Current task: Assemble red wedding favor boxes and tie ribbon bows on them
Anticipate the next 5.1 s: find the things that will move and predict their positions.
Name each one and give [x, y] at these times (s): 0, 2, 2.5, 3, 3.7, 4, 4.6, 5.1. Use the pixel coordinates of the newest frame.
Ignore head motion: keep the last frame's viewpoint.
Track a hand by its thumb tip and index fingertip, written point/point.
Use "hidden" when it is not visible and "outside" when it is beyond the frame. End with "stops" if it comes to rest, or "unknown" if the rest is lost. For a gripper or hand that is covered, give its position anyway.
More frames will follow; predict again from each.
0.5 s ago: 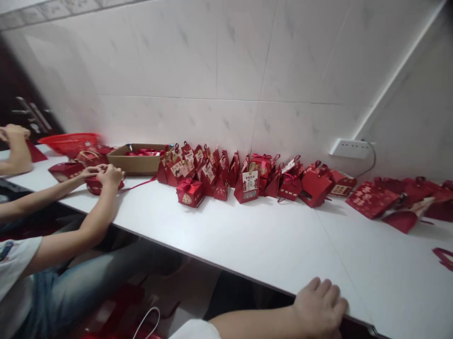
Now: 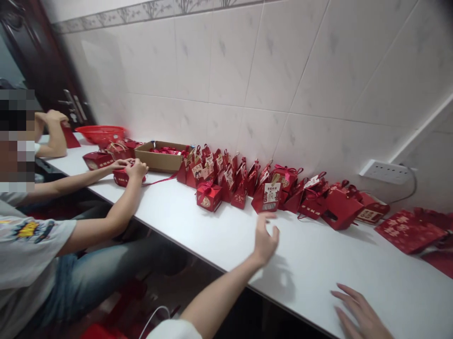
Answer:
square red favor box with ribbon bow: [209, 196] [243, 225] [208, 191] stops
triangular red favor box with white label and gold loop: [267, 196] [267, 196] [267, 196] [267, 196] [276, 219] [297, 272] [270, 216] [259, 193]
left hand: [272, 229]/[274, 220] [248, 242]/[232, 217] [216, 199]/[197, 187] [239, 229]/[225, 209] [275, 206]/[272, 208] [290, 250]/[284, 254] unknown
right hand: [337, 311]/[332, 298] [313, 291]/[305, 286] [313, 288]/[304, 287] [314, 286]/[305, 285] [323, 284]/[314, 284] [329, 262]/[330, 249] [324, 287]/[323, 274] [313, 292]/[307, 291]

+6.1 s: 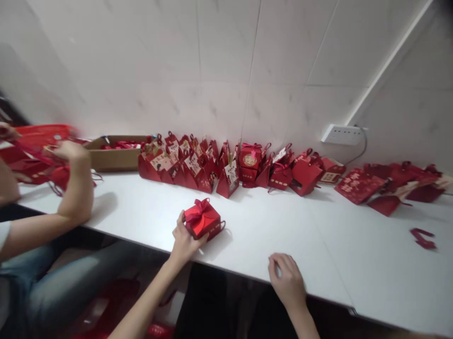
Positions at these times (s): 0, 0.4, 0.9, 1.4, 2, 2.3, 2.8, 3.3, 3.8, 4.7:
square red favor box with ribbon bow: [202, 220] [268, 243] [292, 250] [279, 253] [271, 251] [273, 252] [274, 254] [273, 258] stops
left hand: [206, 230]/[182, 210] [266, 290]/[254, 259] [281, 233]/[280, 217] [266, 244]/[261, 238] [258, 232]/[254, 236] [268, 239]/[273, 245] [275, 246]/[281, 251] [278, 256]/[280, 254] [278, 253]/[279, 253] [259, 234]/[252, 247]
right hand: [271, 259]/[269, 260] [282, 264]/[288, 247] [320, 247]/[303, 235] [293, 242]/[294, 252] [290, 246]/[293, 259] [294, 256]/[294, 270] [290, 276]/[291, 296] [272, 317]/[270, 337] [250, 280]/[248, 293] [292, 252]/[294, 265]

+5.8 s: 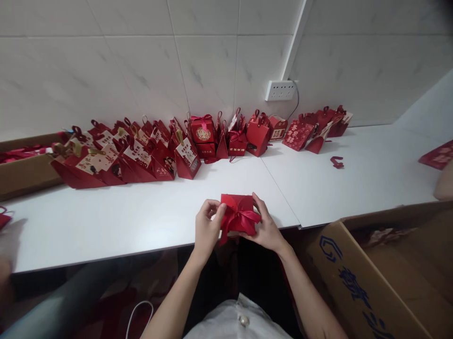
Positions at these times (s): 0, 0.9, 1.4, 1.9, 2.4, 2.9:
square red favor box with ribbon bow: [238, 215] [253, 223] [261, 225] [288, 222] [408, 250] [436, 264]
right hand: [239, 232]/[253, 192] [258, 239]/[283, 200] unknown

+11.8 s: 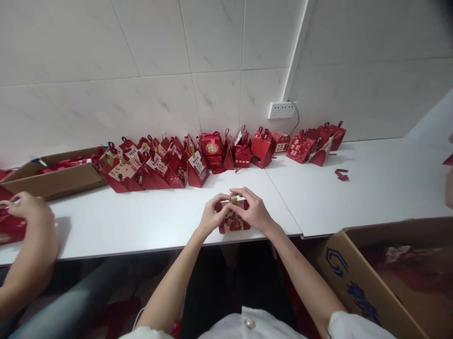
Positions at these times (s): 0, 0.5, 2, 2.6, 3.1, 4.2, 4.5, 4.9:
left hand: [230, 202]/[231, 200] [230, 200]/[231, 203] [234, 202]/[235, 207] stops
right hand: [230, 204]/[229, 193] [234, 195]/[233, 196] [241, 209]/[238, 204] [240, 210]/[233, 205] [240, 211]/[235, 207] [242, 207]/[241, 202] [239, 210]/[238, 209] [240, 208]/[238, 209]

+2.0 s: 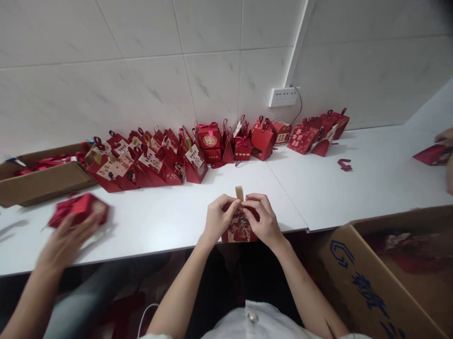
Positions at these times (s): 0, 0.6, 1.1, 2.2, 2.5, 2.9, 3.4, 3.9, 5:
triangular red favor box with illustration and gold loop: [239, 224] [240, 224] [238, 224] [240, 224] [240, 225] [240, 224] [240, 224] [240, 222] [234, 198]
left hand: [239, 201]/[240, 207] [237, 201]/[239, 207] [237, 201]/[239, 208] [237, 200]/[238, 208] [237, 202]/[239, 208] [238, 209]/[241, 207] [237, 209]/[240, 209] [236, 210]/[228, 196] [233, 220]/[214, 207]
right hand: [246, 209]/[244, 204] [246, 210]/[238, 205] [246, 211]/[241, 207] [247, 207]/[247, 202] [244, 209]/[244, 208] [246, 207]/[243, 209] [247, 207]/[244, 209] [245, 208]/[244, 201] [235, 211]/[240, 196]

